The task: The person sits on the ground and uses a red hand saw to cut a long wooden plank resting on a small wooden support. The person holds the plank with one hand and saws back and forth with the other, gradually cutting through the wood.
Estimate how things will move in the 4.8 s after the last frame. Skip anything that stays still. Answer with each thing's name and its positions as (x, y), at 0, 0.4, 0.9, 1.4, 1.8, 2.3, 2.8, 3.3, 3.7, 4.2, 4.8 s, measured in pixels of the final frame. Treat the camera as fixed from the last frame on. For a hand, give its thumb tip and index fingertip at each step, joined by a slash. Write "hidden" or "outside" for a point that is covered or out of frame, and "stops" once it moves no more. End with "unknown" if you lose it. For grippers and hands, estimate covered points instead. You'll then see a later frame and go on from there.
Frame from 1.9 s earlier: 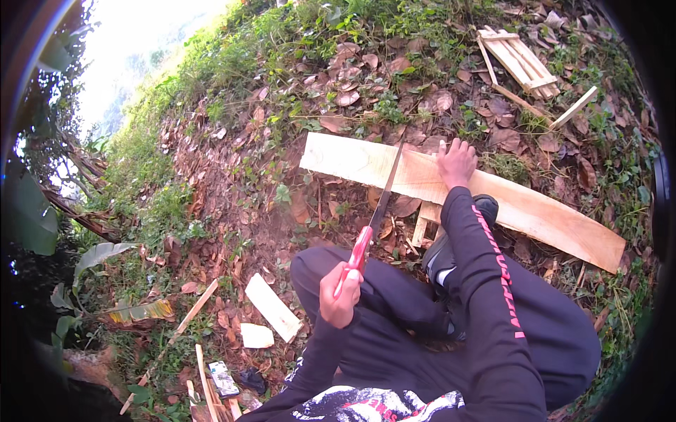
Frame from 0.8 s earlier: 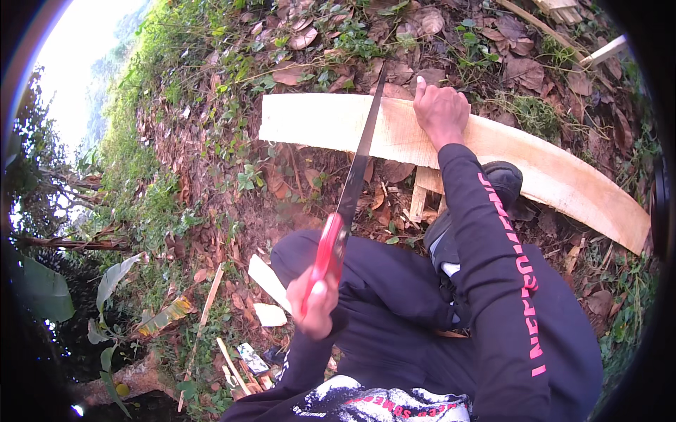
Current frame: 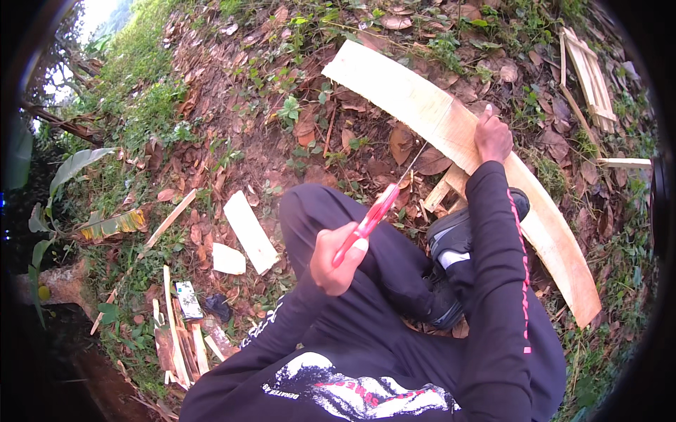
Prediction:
red-handled hand saw: (397, 185) (425, 148) (424, 157) (423, 152) (429, 153) (442, 150) (467, 128) (474, 109) (462, 116) (448, 125) (456, 137)
long pale wooden plank: (488, 158) (490, 158) (491, 162) (493, 155) (495, 153) (497, 165) stops
left hand: (371, 230)/(372, 235) (392, 201)/(393, 210) (388, 208)/(389, 216) (389, 201)/(388, 212) (396, 203)/(402, 202) (416, 178)/(423, 180) (443, 157)/(441, 169) (447, 132)/(446, 145) (433, 148)/(433, 149) (410, 146)/(412, 159) (425, 165)/(422, 183)
right hand: (490, 107)/(490, 126) (494, 107)/(492, 126) (495, 105)/(494, 126) (499, 99)/(496, 121) (502, 100)/(496, 120) (506, 104)/(500, 123) (509, 102)/(501, 122) (507, 100)/(501, 121) (505, 101)/(498, 122) (510, 102)/(502, 121) (515, 102)/(507, 122)

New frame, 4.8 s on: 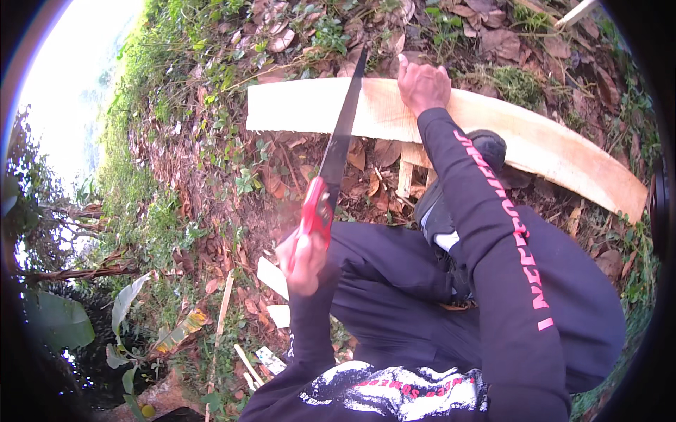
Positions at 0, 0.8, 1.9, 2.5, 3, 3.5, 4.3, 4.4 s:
red-handled hand saw: (330, 176) (291, 210) (307, 346) (296, 295) (298, 271) (309, 301) (301, 262) (302, 262)
long pale wooden plank: (451, 118) (442, 129) (448, 180) (448, 180) (445, 172) (448, 166) (438, 166) (436, 167)
small slatted wooden support: (415, 157) (415, 157) (413, 163) (444, 146) stops
left hand: (304, 235)/(316, 246) (280, 265)/(288, 275) (319, 353)/(322, 353) (316, 327)/(314, 328) (307, 312)/(309, 312) (321, 330)/(321, 328) (312, 302)/(310, 297) (314, 302)/(312, 298)
right hand: (403, 56)/(415, 80) (384, 71)/(403, 91) (380, 272)/(385, 258) (620, 174)/(640, 172) (539, 184)/(548, 175) (429, 154)/(416, 132) (460, 141)/(458, 131) (478, 148)/(479, 136)

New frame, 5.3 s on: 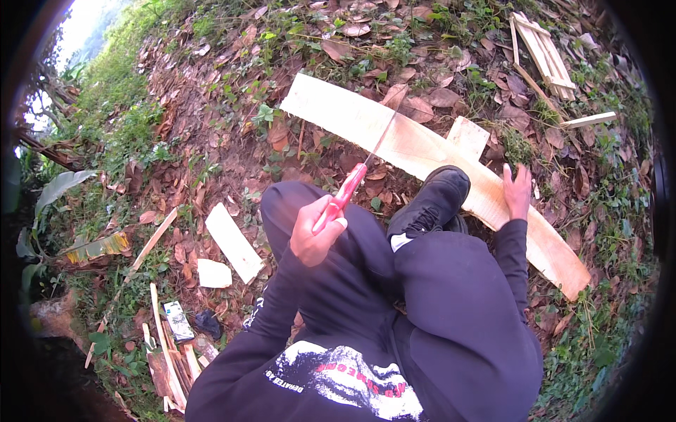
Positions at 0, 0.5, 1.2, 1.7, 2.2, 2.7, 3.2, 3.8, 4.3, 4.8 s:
red-handled hand saw: (364, 165) (365, 158) (383, 156) (382, 147) (385, 138) (366, 169) (379, 166) (388, 126) (392, 154) (374, 172)
long pale wooden plank: (453, 167) (442, 157) (459, 163) (455, 159) (451, 165) (452, 162) (457, 162) (457, 158) (456, 170) (457, 169)
left hand: (341, 219)/(340, 220) (339, 212)/(338, 216) (352, 207)/(361, 216) (351, 190)/(359, 200) (353, 183)/(359, 197) (332, 217)/(340, 223) (355, 202)/(361, 213) (353, 171)/(359, 183) (363, 196)/(367, 210) (339, 218)/(346, 226)
right hand: (505, 166)/(514, 166) (485, 140)/(489, 121) (422, 100)/(424, 121) (422, 102)/(422, 123) (420, 104)/(420, 125) (418, 105)/(419, 125) (420, 107)/(422, 127) (420, 101)/(420, 122) (424, 113)/(424, 131) (420, 106)/(421, 127)

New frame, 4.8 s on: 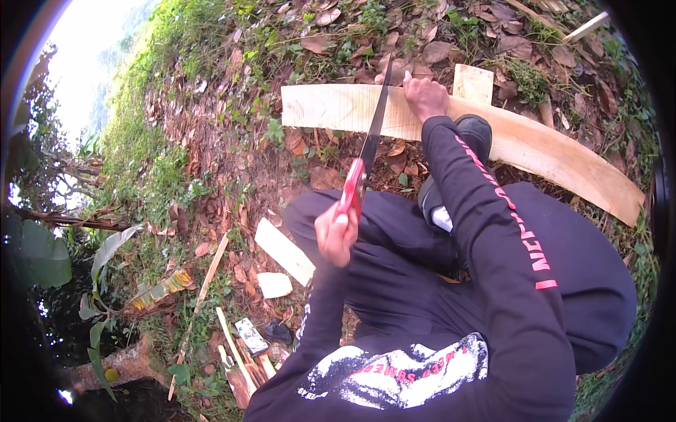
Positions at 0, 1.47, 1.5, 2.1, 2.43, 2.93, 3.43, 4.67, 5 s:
red-handled hand saw: (365, 158) (255, 285) (253, 284) (250, 218) (272, 195) (284, 192) (286, 194) (386, 160) (374, 151)
long pale wooden plank: (474, 124) (481, 154) (479, 152) (476, 92) (480, 98) (476, 103) (472, 100) (490, 119) (479, 110)
left hand: (339, 215)/(352, 220) (248, 358)/(265, 348) (247, 358)/(264, 348) (237, 306)/(257, 297) (250, 289)/(271, 278) (258, 281)/(281, 272) (266, 284)/(289, 263) (364, 230)/(381, 228) (352, 221)/(370, 219)
right hand: (409, 69)/(419, 91) (425, 141)/(421, 110) (424, 139)/(421, 109) (459, 65)/(465, 59) (464, 84)/(461, 64) (490, 102)/(486, 79) (507, 132)/(501, 101) (507, 110)/(530, 115) (495, 104)/(517, 105)

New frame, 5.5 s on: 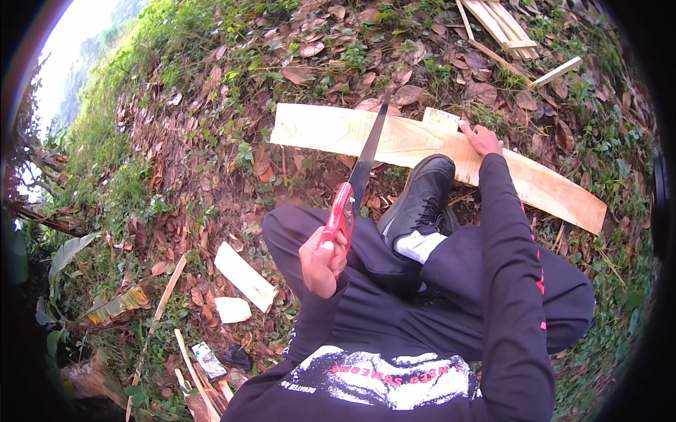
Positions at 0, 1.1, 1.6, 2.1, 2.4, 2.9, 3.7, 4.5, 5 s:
red-handled hand saw: (355, 184) (385, 161) (390, 238) (383, 268) (389, 262) (400, 230) (393, 173) (372, 90) (350, 121)
long pale wooden plank: (445, 150) (458, 143) (489, 232) (489, 232) (489, 232) (489, 232) (489, 232) (455, 120) (445, 130)
left hand: (328, 242)/(343, 240) (364, 214)/(373, 219) (370, 244)/(364, 254) (371, 252)/(365, 262) (393, 229)/(384, 242) (394, 220)/(389, 227) (383, 184)/(382, 191) (356, 119)/(351, 127) (321, 159)/(323, 162)
right hand: (460, 124)/(473, 137) (465, 100)/(469, 104) (632, 137)/(631, 138) unknown

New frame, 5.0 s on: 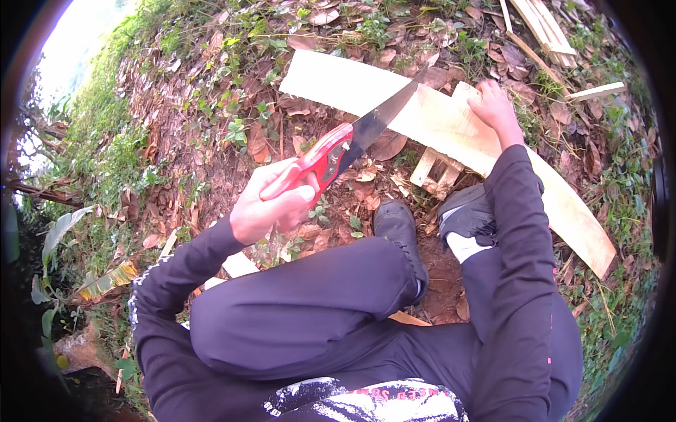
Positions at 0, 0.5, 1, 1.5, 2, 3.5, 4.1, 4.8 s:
red-handled hand saw: (359, 134) (410, 133) (428, 121) (423, 142) (428, 125) (428, 125) (418, 161) (408, 160)
long pale wooden plank: (472, 138) (474, 130) (475, 132) (473, 133) (474, 131) (472, 132) (476, 130) (482, 127)
left hand: (311, 190)/(314, 190) (380, 187)/(382, 199) (410, 173)/(410, 178) (405, 204)/(407, 207) (410, 188)/(411, 194) (408, 184)/(408, 190) (405, 203)/(403, 192) (383, 220)/(385, 220)
right hand: (470, 95)/(476, 84) (461, 72)/(468, 75) (464, 72)/(469, 77) (452, 84)/(456, 88) (452, 76)/(458, 80) (500, 93)/(502, 115) (511, 98)/(505, 116) (508, 98)/(506, 115)

